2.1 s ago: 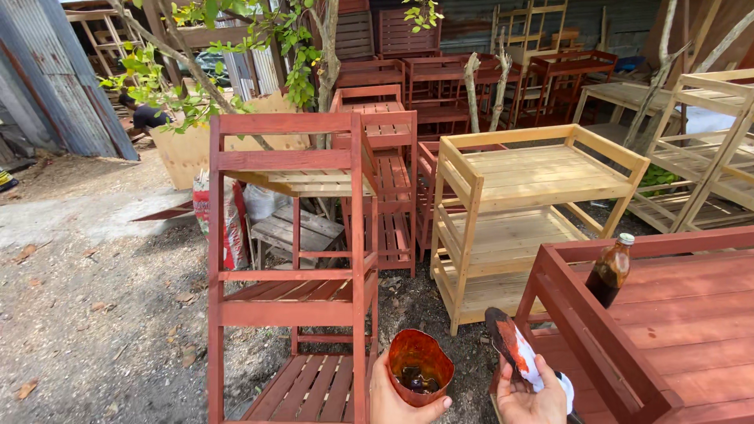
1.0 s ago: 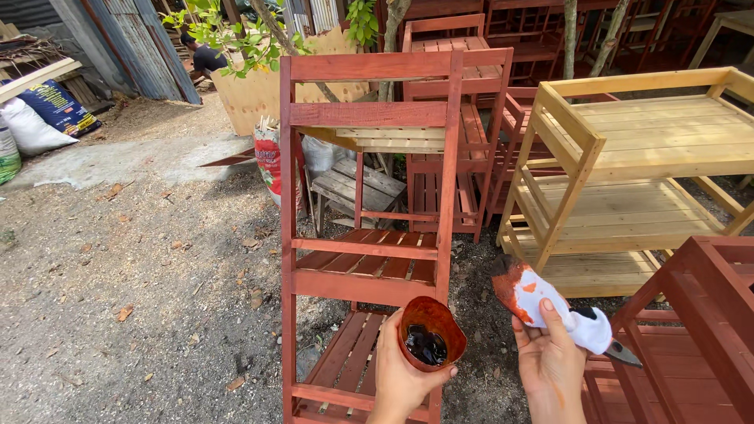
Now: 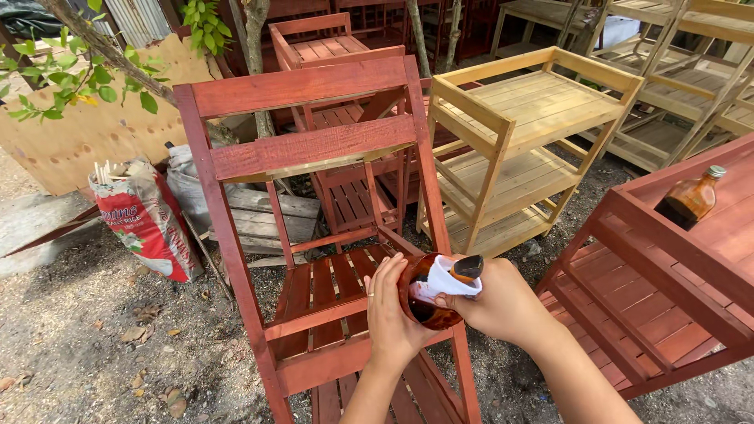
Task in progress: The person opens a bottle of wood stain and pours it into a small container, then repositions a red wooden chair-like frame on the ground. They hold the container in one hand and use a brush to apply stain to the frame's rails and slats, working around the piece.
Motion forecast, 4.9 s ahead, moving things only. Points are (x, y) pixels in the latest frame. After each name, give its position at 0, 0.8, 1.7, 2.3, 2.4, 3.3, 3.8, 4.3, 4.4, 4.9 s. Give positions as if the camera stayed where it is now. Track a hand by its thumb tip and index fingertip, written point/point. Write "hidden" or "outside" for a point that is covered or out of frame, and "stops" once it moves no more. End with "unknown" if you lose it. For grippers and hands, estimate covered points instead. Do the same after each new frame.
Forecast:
cut plastic bottle stain cup: (426, 292) (426, 276) (407, 258) (403, 257) (397, 259) (395, 260) (403, 264) (392, 280) (394, 283) (413, 324)
paintbrush wrapped in white cloth: (449, 277) (440, 271) (486, 214) (461, 158) (474, 227) (467, 235) (446, 130) (436, 127) (444, 168) (483, 352)
left hand: (447, 311)/(405, 260) (436, 288)/(410, 245) (434, 276)/(385, 247) (433, 266)/(376, 241) (426, 265)/(370, 239) (423, 264)/(373, 239) (435, 268)/(379, 245) (423, 286)/(365, 263) (426, 290)/(368, 269) (447, 336)/(393, 310)
right hand: (437, 301)/(435, 273) (437, 284)/(429, 263) (473, 216)/(481, 199) (446, 163)/(452, 146) (458, 226)/(458, 211) (463, 242)/(453, 224) (437, 136)/(437, 123) (433, 136)/(429, 116) (454, 185)/(438, 159) (488, 371)/(462, 343)

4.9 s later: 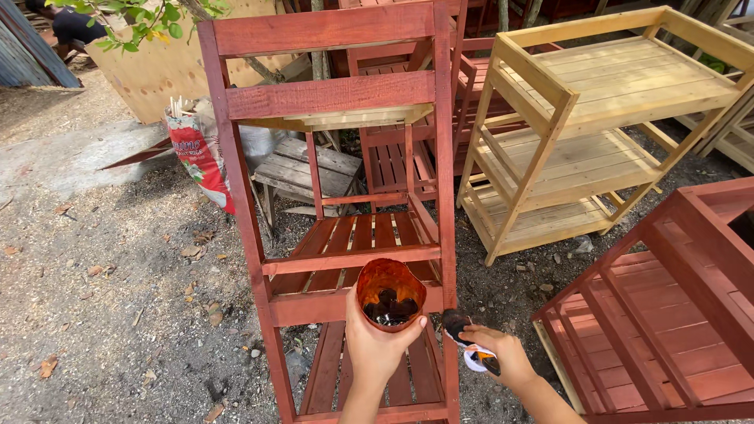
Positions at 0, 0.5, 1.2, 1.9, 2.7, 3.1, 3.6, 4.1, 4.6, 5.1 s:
cut plastic bottle stain cup: (390, 297) (392, 222) (310, 207) (347, 188) (305, 171) (313, 165) (363, 203) (389, 272) (406, 322) (420, 339)
paintbrush wrapped in white cloth: (471, 343) (506, 147) (408, 94) (514, 97) (321, 30) (459, 10) (508, 136) (485, 277) (523, 301) (516, 344)
left hand: (423, 317)/(374, 278) (428, 243)/(375, 208) (340, 219)/(301, 193) (374, 202)/(337, 177) (333, 183)/(290, 159) (342, 177)/(300, 155) (394, 219)/(350, 188) (423, 291)/(375, 255) (430, 350)/(375, 294) (446, 366)/(394, 309)
right hand: (472, 362)/(451, 328) (485, 140)/(500, 125) (386, 91)/(399, 70) (498, 92)/(517, 80) (312, 20)/(332, 22) (441, 5)/(458, 9) (492, 139)/(503, 120) (466, 274)/(468, 256) (504, 314)/(515, 289) (489, 361)/(491, 326)

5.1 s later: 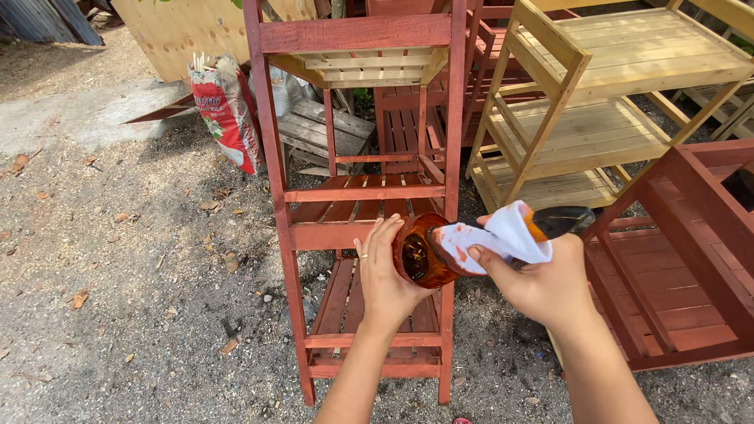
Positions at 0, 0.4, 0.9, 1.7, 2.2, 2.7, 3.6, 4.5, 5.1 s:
cut plastic bottle stain cup: (422, 252) (438, 250) (440, 239) (421, 278) (415, 274) (427, 255) (418, 305) (420, 357) (419, 354)
paintbrush wrapped in white cloth: (501, 239) (455, 238) (469, 242) (482, 222) (479, 225) (483, 86) (473, 332) (477, 276) (477, 330)
left hand: (443, 278)/(401, 223) (457, 267)/(426, 219) (452, 261)/(423, 211) (446, 293)/(395, 263) (442, 286)/(391, 262) (454, 270)/(400, 241) (447, 318)/(394, 292) (446, 376)/(398, 343) (442, 369)/(397, 338)
right hand: (477, 252)/(482, 226) (445, 256)/(452, 236) (471, 254)/(460, 231) (470, 228)/(471, 214) (466, 227)/(468, 214) (472, 91)/(477, 77) (473, 333)/(460, 321) (467, 276)/(466, 266) (466, 335)/(466, 319)

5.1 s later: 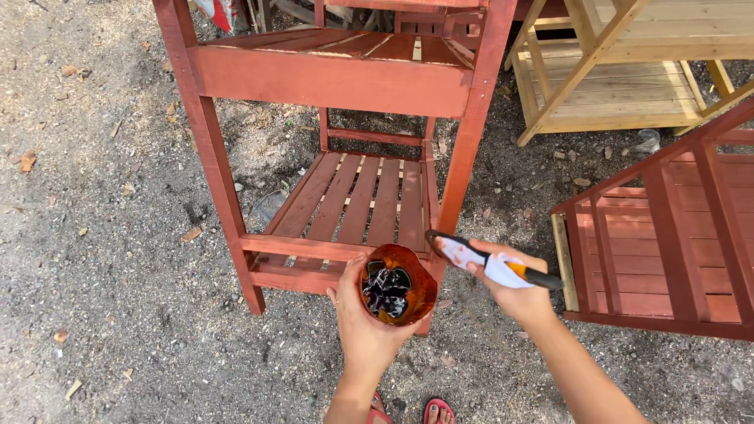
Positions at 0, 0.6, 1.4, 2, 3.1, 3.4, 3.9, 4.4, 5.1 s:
cut plastic bottle stain cup: (396, 286) (406, 288) (400, 285) (388, 309) (386, 321) (378, 329) (381, 331) (379, 335) (380, 337)
paintbrush wrapped in white cloth: (489, 263) (456, 296) (515, 276) (501, 234) (451, 328) (467, 311) (456, 319) (451, 321) (459, 312)
left hand: (426, 311)/(367, 260) (417, 307)/(396, 264) (425, 305)/(370, 262) (416, 332)/(354, 286) (416, 342)/(352, 301) (409, 349)/(344, 308) (411, 348)/(346, 312) (411, 355)/(347, 317) (412, 357)/(346, 320)
right hand: (471, 268)/(475, 245) (433, 302)/(433, 272) (487, 279)/(494, 254) (483, 228)/(482, 210) (451, 335)/(438, 309) (462, 316)/(454, 294) (453, 318)/(449, 299) (449, 318)/(443, 297) (449, 308)/(451, 294)

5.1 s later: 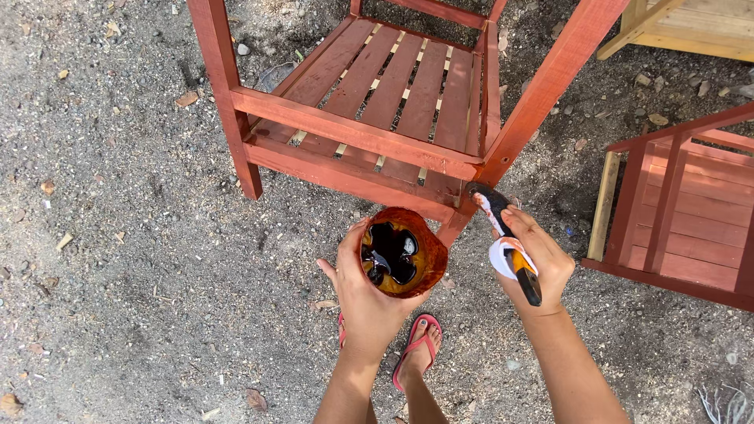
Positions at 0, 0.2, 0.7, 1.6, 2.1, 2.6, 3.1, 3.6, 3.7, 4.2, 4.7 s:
cut plastic bottle stain cup: (402, 253) (401, 252) (400, 254) (393, 259) (358, 253) (345, 255) (349, 252) (349, 255) (347, 255) (353, 257) (373, 257)
paintbrush wrapped in white cloth: (504, 241) (501, 253) (482, 265) (451, 291) (416, 283) (443, 234) (436, 246) (430, 248) (428, 250) (441, 264) (457, 282)
left hand: (436, 283)/(363, 225) (435, 281)/(364, 220) (436, 284)/(369, 223) (427, 291)/(360, 233) (393, 280)/(327, 226) (377, 283)/(312, 226) (379, 283)/(315, 222) (377, 287)/(316, 224) (375, 290)/(316, 225) (380, 294)/(325, 227) (402, 289)/(343, 226)
right hand: (491, 235)/(500, 218) (489, 243)/(496, 227) (479, 269)/(475, 246) (455, 290)/(446, 267) (420, 281)/(416, 265) (423, 256)/(424, 238) (420, 262)/(420, 248) (411, 256)/(414, 247) (403, 257)/(410, 251) (401, 272)/(402, 262) (459, 289)/(440, 267)

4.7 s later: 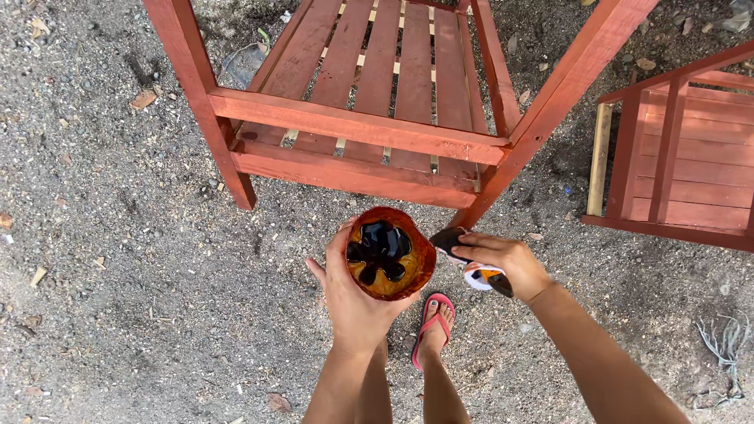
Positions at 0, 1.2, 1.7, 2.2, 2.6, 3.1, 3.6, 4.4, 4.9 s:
cut plastic bottle stain cup: (389, 254) (420, 261) (434, 264) (424, 272) (418, 272) (419, 272) (421, 256) (356, 261) (324, 244)
paintbrush wrapped in white cloth: (474, 264) (581, 197) (490, 270) (554, 196) (507, 232) (503, 241) (522, 239) (401, 232) (392, 183)
left hand: (424, 284)/(351, 225) (460, 289)/(379, 233) (479, 290)/(396, 235) (468, 293)/(392, 250) (462, 293)/(385, 246) (461, 292)/(388, 250) (460, 271)/(382, 230) (391, 269)/(319, 243) (361, 247)/(284, 236)
right hand: (476, 271)/(455, 251) (569, 194)/(570, 166) (502, 271)/(481, 250) (537, 190)/(544, 179) (501, 228)/(504, 218) (497, 239)/(500, 230) (509, 237)/(515, 226) (380, 249)/(396, 239) (373, 209)/(382, 180)

